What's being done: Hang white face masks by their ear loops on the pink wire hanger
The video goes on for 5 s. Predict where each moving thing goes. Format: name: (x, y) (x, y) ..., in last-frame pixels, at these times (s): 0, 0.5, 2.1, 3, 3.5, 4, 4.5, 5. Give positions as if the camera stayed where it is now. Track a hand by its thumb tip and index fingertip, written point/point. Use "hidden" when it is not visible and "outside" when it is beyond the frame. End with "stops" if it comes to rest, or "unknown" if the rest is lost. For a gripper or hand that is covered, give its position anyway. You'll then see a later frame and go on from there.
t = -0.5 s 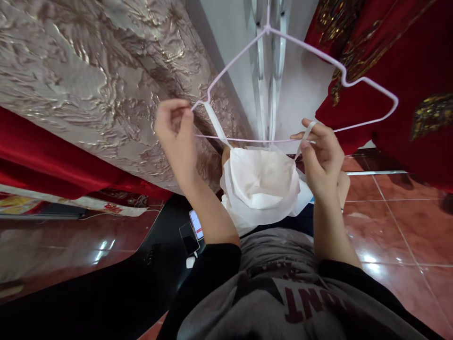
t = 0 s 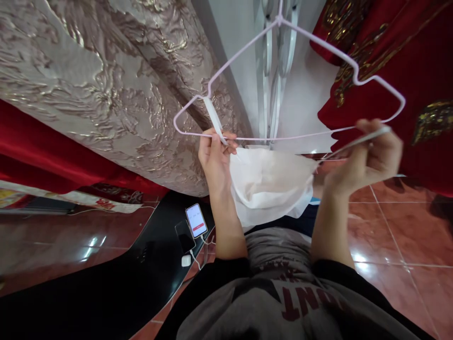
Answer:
pink wire hanger: (285, 90) (281, 91) (275, 88) (275, 90) (278, 89) (282, 91) (290, 90) (277, 88)
white fabric piece with loops: (270, 182) (277, 177) (275, 179) (272, 181) (276, 184) (257, 185) (271, 185) (276, 181)
left hand: (216, 123)/(219, 134) (215, 122)/(218, 136) (212, 120)/(226, 140) (207, 118)/(220, 141) (222, 124)/(231, 140) (181, 122)/(175, 115) (194, 104)/(197, 113) (199, 123)/(203, 121)

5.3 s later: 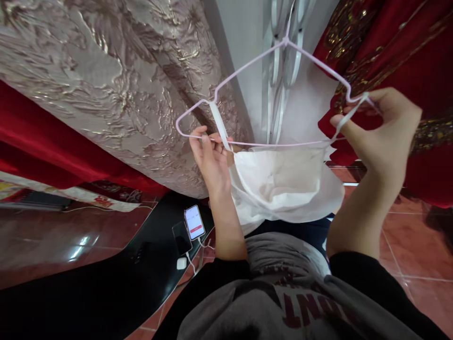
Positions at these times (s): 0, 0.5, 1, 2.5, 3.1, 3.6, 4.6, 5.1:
pink wire hanger: (282, 102) (281, 101) (288, 101) (283, 100) (287, 101) (290, 100) stops
white fabric piece with loops: (280, 182) (271, 184) (272, 186) (275, 184) (287, 180) (266, 190) (266, 184) (288, 181)
left hand: (200, 126)/(205, 128) (208, 132)/(207, 130) (211, 145)/(225, 152) (202, 135)/(216, 139) (206, 136)/(215, 146) (208, 145)/(209, 139) (217, 132)/(220, 133) (196, 125)/(213, 140)
right hand: (331, 121)/(347, 109) (288, 154)/(292, 134) (286, 154)/(293, 137) (325, 146)/(324, 144) (387, 116)/(413, 98) (312, 140)/(299, 144) (294, 155)/(301, 139) (348, 120)/(370, 93)

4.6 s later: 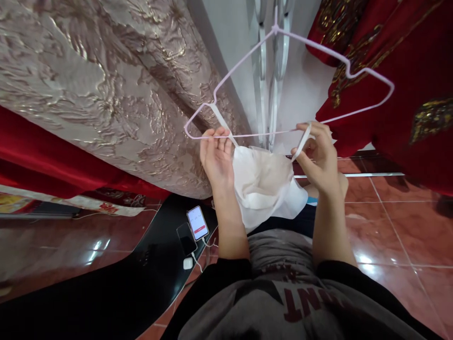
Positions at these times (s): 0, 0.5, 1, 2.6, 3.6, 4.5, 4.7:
pink wire hanger: (282, 92) (282, 92) (277, 97) (269, 95) (274, 94) stops
white fabric piece with loops: (263, 182) (287, 178) (276, 182) (272, 183) (283, 185) (254, 185) (257, 187)
left hand: (209, 132)/(213, 133) (186, 127)/(205, 141) (192, 131)/(206, 139) (204, 128)/(220, 150) (211, 129)/(224, 149) (184, 116)/(179, 105) (189, 101)/(195, 118)
right hand: (291, 151)/(297, 134) (346, 110)/(368, 78) (325, 107)/(321, 89) (315, 147)/(329, 125) (323, 119)/(334, 83) unknown

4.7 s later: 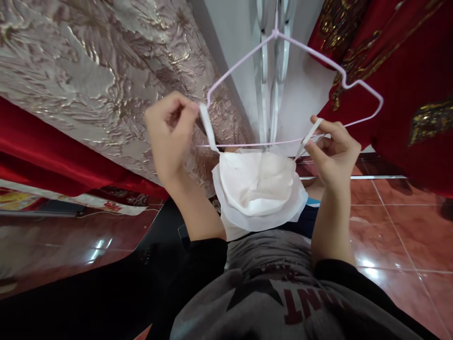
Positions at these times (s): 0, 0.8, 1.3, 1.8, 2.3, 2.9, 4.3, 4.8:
pink wire hanger: (276, 96) (269, 97) (272, 98) (274, 100) (279, 99) (274, 98) (266, 94) (280, 101)
white fabric piece with loops: (258, 186) (276, 181) (272, 181) (268, 186) (269, 191) (269, 186) (293, 177) (250, 183)
left hand: (193, 103)/(199, 119) (200, 128)/(211, 140) (202, 128)/(213, 143) (209, 132)/(219, 144) (170, 150)/(196, 148) (224, 138)/(228, 139) (221, 132)/(228, 141) (226, 143)/(231, 144)
right hand: (299, 143)/(306, 122) (342, 134)/(370, 109) (317, 111)/(327, 95) (278, 155)/(271, 142) (285, 150)/(278, 145) (280, 156)/(274, 143) (404, 117)/(434, 89) (279, 141)/(287, 127)

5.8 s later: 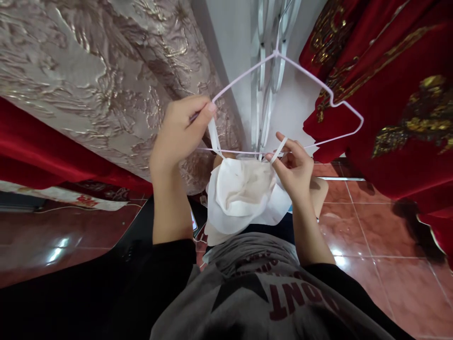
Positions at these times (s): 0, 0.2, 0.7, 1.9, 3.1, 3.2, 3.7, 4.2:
pink wire hanger: (275, 111) (271, 112) (265, 112) (271, 107) (276, 105) (272, 106) (260, 107) (251, 108)
white fabric piece with loops: (245, 191) (242, 189) (244, 188) (278, 176) (255, 180) (253, 181) (248, 181) (257, 178)
left hand: (209, 103)/(211, 125) (192, 110)/(192, 112) (195, 138)/(204, 147) (213, 140)/(212, 147) (206, 149)/(211, 149) (198, 140)/(193, 130) (214, 136)/(223, 140) (210, 134)/(216, 142)
right hand: (265, 152)/(271, 136) (262, 155)/(268, 136) (256, 159)/(264, 139) (337, 118)/(345, 107) (266, 155)/(264, 141) (263, 155)/(260, 142) (252, 161)/(250, 143) (296, 146)/(306, 126)

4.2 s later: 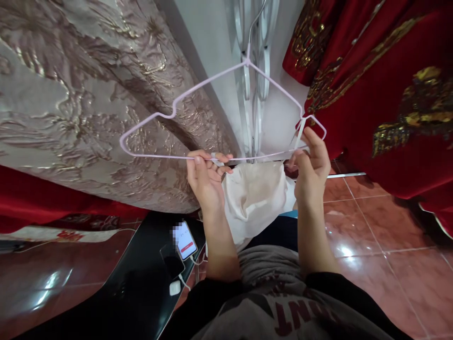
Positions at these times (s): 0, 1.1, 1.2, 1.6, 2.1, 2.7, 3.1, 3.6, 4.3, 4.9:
pink wire hanger: (239, 118) (252, 118) (251, 118) (259, 120) (255, 123) (253, 119) (257, 117) (252, 118) (249, 118) (248, 116)
white fabric piece with loops: (256, 194) (280, 195) (267, 199) (243, 199) (237, 198) (236, 201) (247, 199) (252, 201) (268, 192) (267, 191)
left hand: (196, 153)/(206, 159) (202, 151)/(211, 159) (204, 152)/(213, 160) (179, 173)/(169, 169) (158, 152)/(141, 141) (180, 130)/(163, 115) (182, 131)/(172, 122) (216, 155)/(214, 159) (212, 156)/(207, 162) (212, 157)/(206, 161)
right hand: (294, 152)/(301, 130) (343, 162)/(353, 150) (292, 164)/(297, 148) (268, 166)/(274, 148) (268, 165)/(276, 146) (262, 171)/(269, 145) (267, 169)/(274, 141) (264, 174)/(267, 151) (322, 126)/(332, 112) (326, 115)/(321, 123)

